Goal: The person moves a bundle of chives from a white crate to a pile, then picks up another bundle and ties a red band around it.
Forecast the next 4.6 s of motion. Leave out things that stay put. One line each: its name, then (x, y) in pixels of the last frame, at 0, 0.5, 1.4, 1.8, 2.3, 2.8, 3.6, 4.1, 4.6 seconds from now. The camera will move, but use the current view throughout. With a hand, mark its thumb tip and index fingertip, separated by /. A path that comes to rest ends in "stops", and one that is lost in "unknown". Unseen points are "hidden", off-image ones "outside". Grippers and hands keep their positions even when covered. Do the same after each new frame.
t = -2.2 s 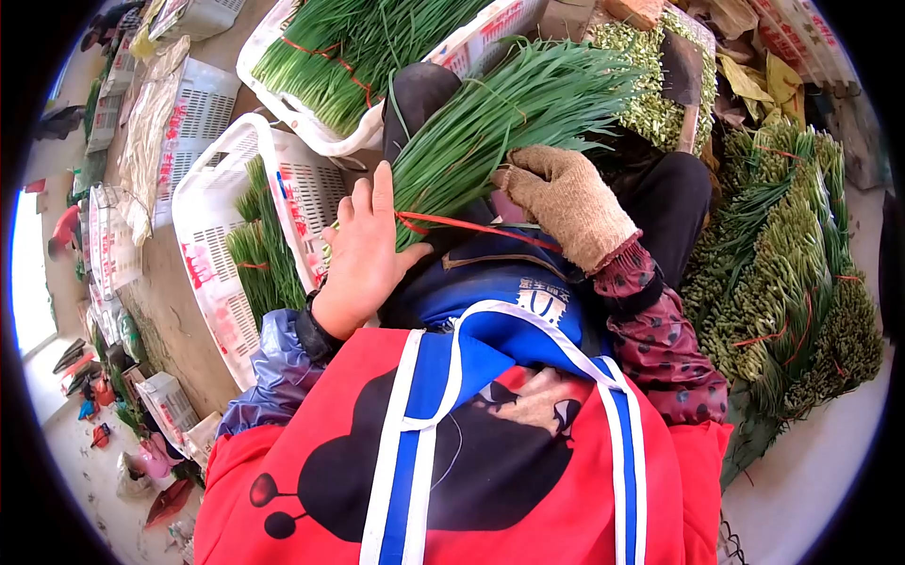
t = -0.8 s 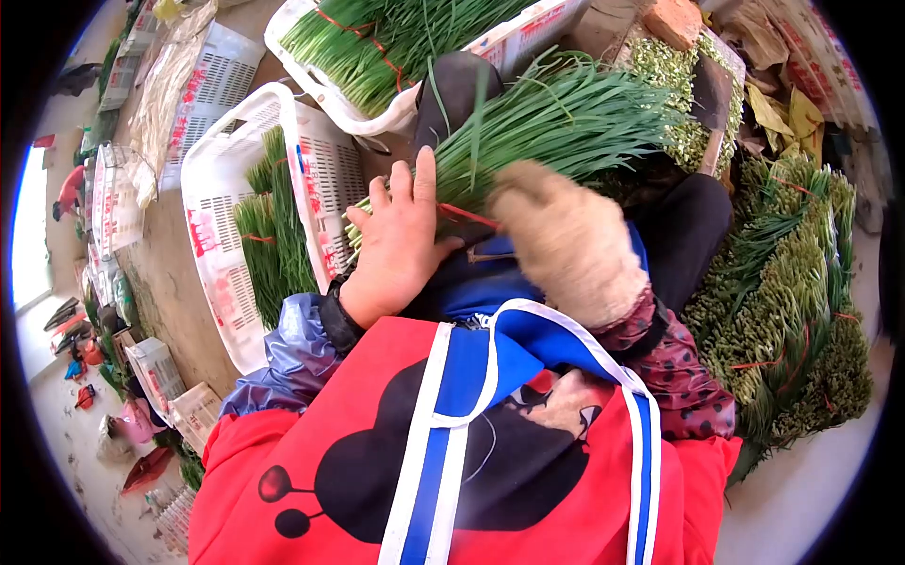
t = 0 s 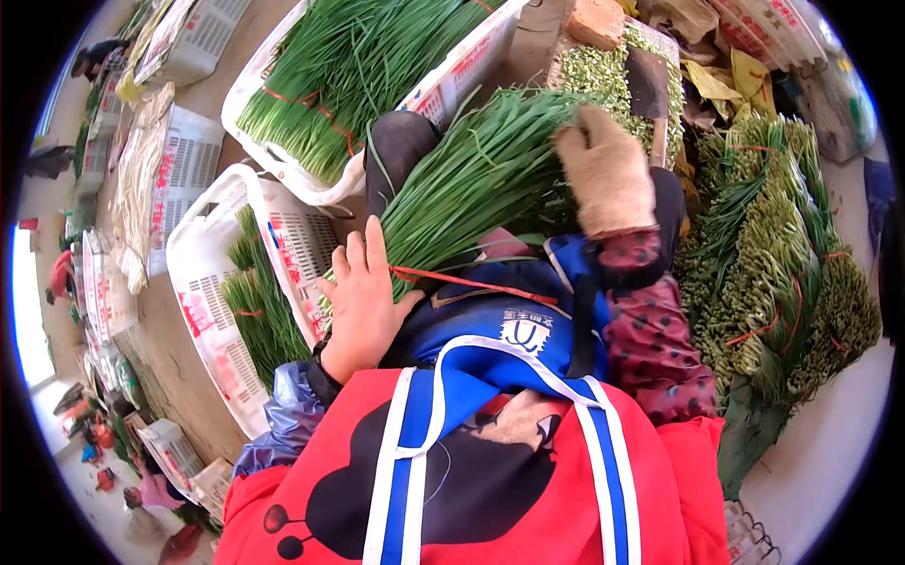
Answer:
bundle of green chives tied with a red band: (460, 191) (473, 186) (467, 173) (474, 174) (423, 161) (419, 172) (423, 180) (420, 191) (421, 171)
left hand: (412, 294)/(369, 220) (410, 300)/(372, 220) (400, 228)/(408, 136) (451, 148)/(447, 134) (413, 141)/(407, 120) (379, 144)/(382, 121) (420, 166)/(424, 134) (436, 177)/(445, 137) (416, 169)/(422, 135)
right hand: (570, 129)/(579, 132) (563, 137)/(573, 139) (518, 182)/(516, 175) (570, 193)/(565, 192) (609, 149)/(611, 116) (495, 235)/(483, 198) (474, 174)/(447, 151) (444, 157)/(436, 128) (470, 188)/(477, 176)

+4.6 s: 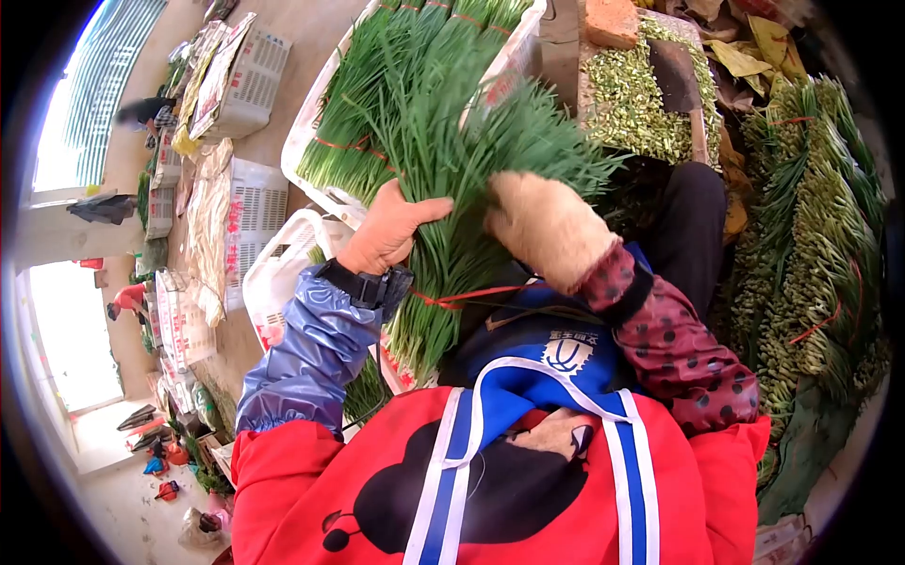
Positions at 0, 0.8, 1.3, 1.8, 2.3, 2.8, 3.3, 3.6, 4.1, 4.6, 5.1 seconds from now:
bundle of green chives tied with a red band: (455, 205) (466, 160) (531, 224) (538, 216) (498, 196) (485, 199) (487, 206) stops
left hand: (450, 204)/(453, 171) (438, 205)/(439, 169) (456, 218)/(472, 132) (508, 189)/(510, 178) (463, 180)/(469, 166) (451, 186)/(457, 168) (444, 189)/(450, 169) (444, 187)/(450, 167) (451, 189)/(456, 169) (463, 184)/(459, 161) (455, 179)/(456, 159)
right hand: (501, 215)/(508, 203) (520, 222)/(501, 197) (547, 249)/(533, 218) (681, 146)/(701, 116) (553, 311)/(535, 291) (605, 169)/(599, 157) (671, 112)/(652, 114) (611, 184)/(604, 173) (569, 189)/(571, 174) (548, 264)/(527, 220) (575, 259)/(568, 204)

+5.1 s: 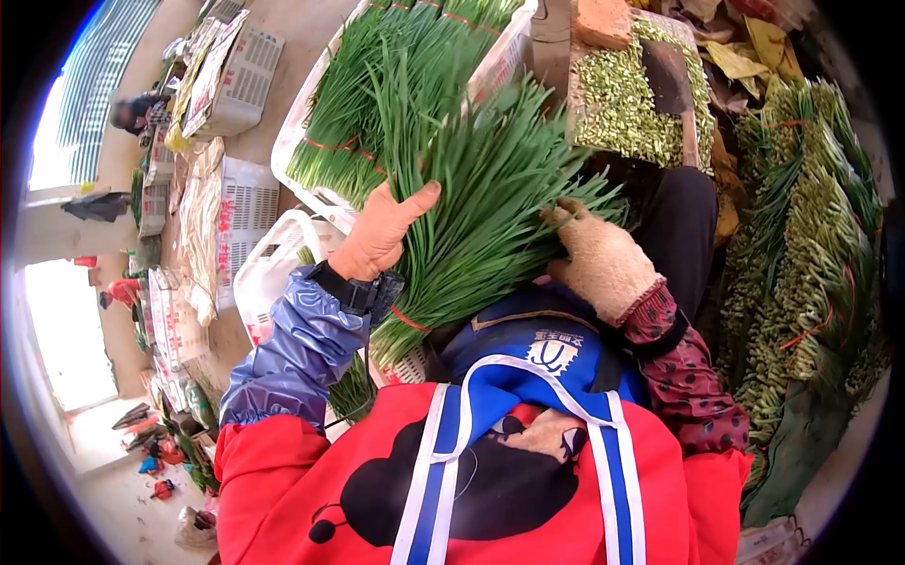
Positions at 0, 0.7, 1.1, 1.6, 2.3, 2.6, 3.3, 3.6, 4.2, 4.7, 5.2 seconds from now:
bundle of green chives tied with a red band: (464, 215) (453, 224) (451, 223) (452, 219) (444, 223) (450, 214) (456, 224) (451, 224) (449, 215) stops
left hand: (436, 185)/(438, 164) (421, 186)/(428, 166) (420, 186)/(427, 164) (445, 212)/(440, 184) (436, 209)/(437, 176) (427, 202)/(428, 167) (427, 201)/(432, 167) (430, 204)/(436, 171) (423, 191)/(423, 162) (417, 189)/(422, 159) (425, 190)/(424, 159)
right hand: (557, 265)/(551, 209) (513, 233)/(487, 209) (500, 197)/(493, 169) (452, 255)/(444, 206) (455, 205)/(462, 192) (466, 281)/(447, 266) (483, 361)/(463, 361) (473, 193)/(481, 170) (463, 260)/(451, 240) (454, 340)/(438, 330) (433, 261)/(438, 242)

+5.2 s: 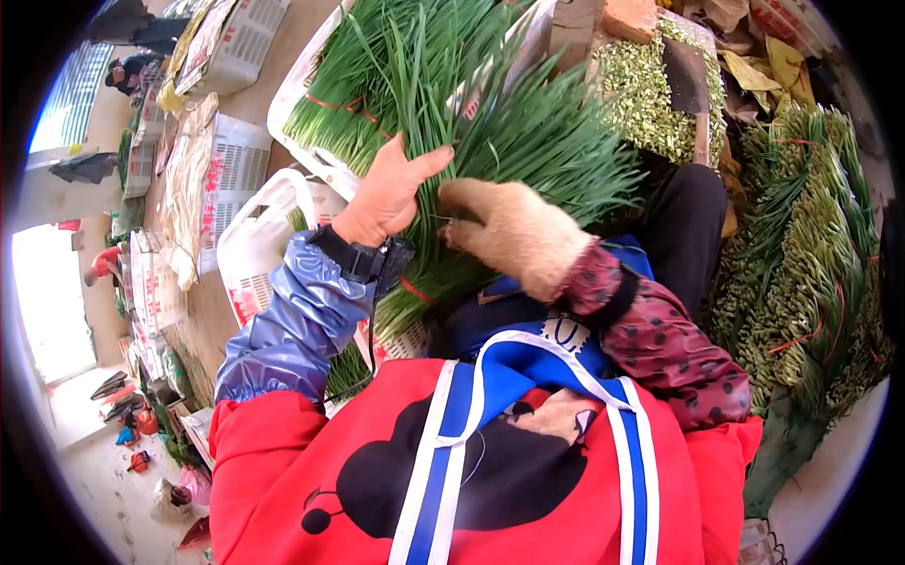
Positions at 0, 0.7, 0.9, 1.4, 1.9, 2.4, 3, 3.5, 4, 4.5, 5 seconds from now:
bundle of green chives tied with a red band: (467, 181) (487, 197) (487, 203) (477, 141) (535, 179) (528, 206) (517, 204) (516, 194) (517, 200) (515, 210) (518, 212)
left hand: (450, 151)/(449, 120) (479, 242)/(472, 139) (431, 274)/(408, 168) (394, 276)/(379, 181) (457, 261)/(487, 180) (461, 250)/(522, 217) (460, 242)/(519, 216) (479, 244)/(519, 226) (474, 249)/(520, 234) (486, 262)/(523, 247) (484, 260)/(522, 245)
right hand: (454, 226)/(458, 208) (539, 184)/(547, 201) (551, 221)/(554, 174) (574, 146)/(548, 108) (598, 206)/(585, 177) (712, 178)/(708, 171) (630, 231)/(627, 215) (568, 210)/(568, 189) (607, 215)/(611, 190) (616, 182)/(622, 160) (667, 170)/(656, 163)

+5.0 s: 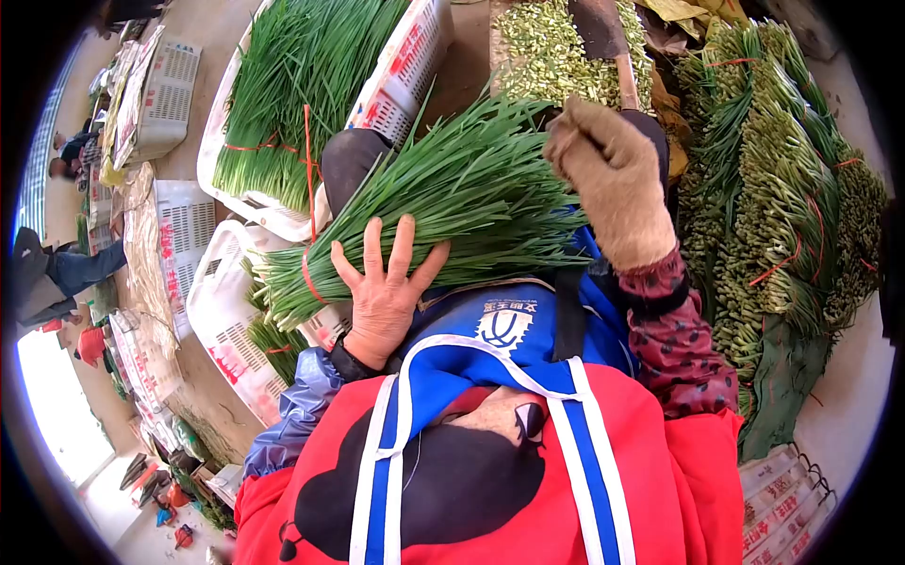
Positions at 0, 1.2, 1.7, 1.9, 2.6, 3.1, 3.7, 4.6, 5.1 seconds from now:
bundle of green chives tied with a red band: (431, 212) (435, 217) (432, 203) (425, 176) (393, 141) (370, 153) (356, 161) (427, 146) (383, 144)
left hand: (410, 269)/(442, 245) (420, 282)/(445, 261) (408, 263)/(434, 235) (406, 229)/(396, 155) (384, 168)/(352, 129) (343, 137)/(346, 126) (369, 152)/(368, 142) (417, 189)/(388, 87) (368, 133)/(360, 111)
right hand: (564, 129)/(552, 125) (564, 124)/(560, 115) (610, 79)/(597, 71) (619, 121)/(604, 104) (431, 111)/(441, 110) (581, 66)/(581, 64) (384, 108)/(365, 91) (599, 59)/(591, 63) (570, 126)/(568, 107)

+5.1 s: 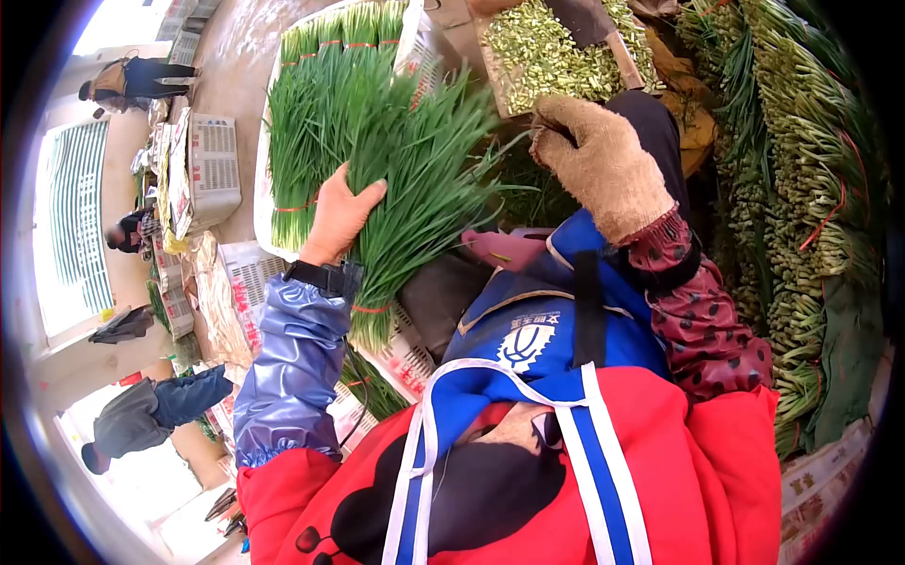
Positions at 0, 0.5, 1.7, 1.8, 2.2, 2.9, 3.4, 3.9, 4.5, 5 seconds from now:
bundle of green chives tied with a red band: (399, 191) (390, 188) (392, 189) (390, 192) (398, 191) (412, 202) (415, 200) (392, 199) (401, 193) (425, 199)
left hand: (381, 185)/(373, 165) (357, 184)/(362, 167) (378, 172)/(380, 161) (375, 170)/(380, 160) (375, 166)/(375, 154) (390, 169)/(384, 155) (398, 174)/(392, 156) (374, 182)/(363, 158) (390, 191)/(381, 162) (385, 182)/(374, 157)
right hand: (541, 137)/(539, 116) (593, 111)/(600, 97) (439, 204)/(405, 171) (442, 199)/(414, 169) (488, 179)/(479, 139) (511, 64)/(502, 63) (465, 165)/(464, 161) (466, 238)/(463, 213) (433, 124)/(415, 103) (563, 120)/(567, 112)

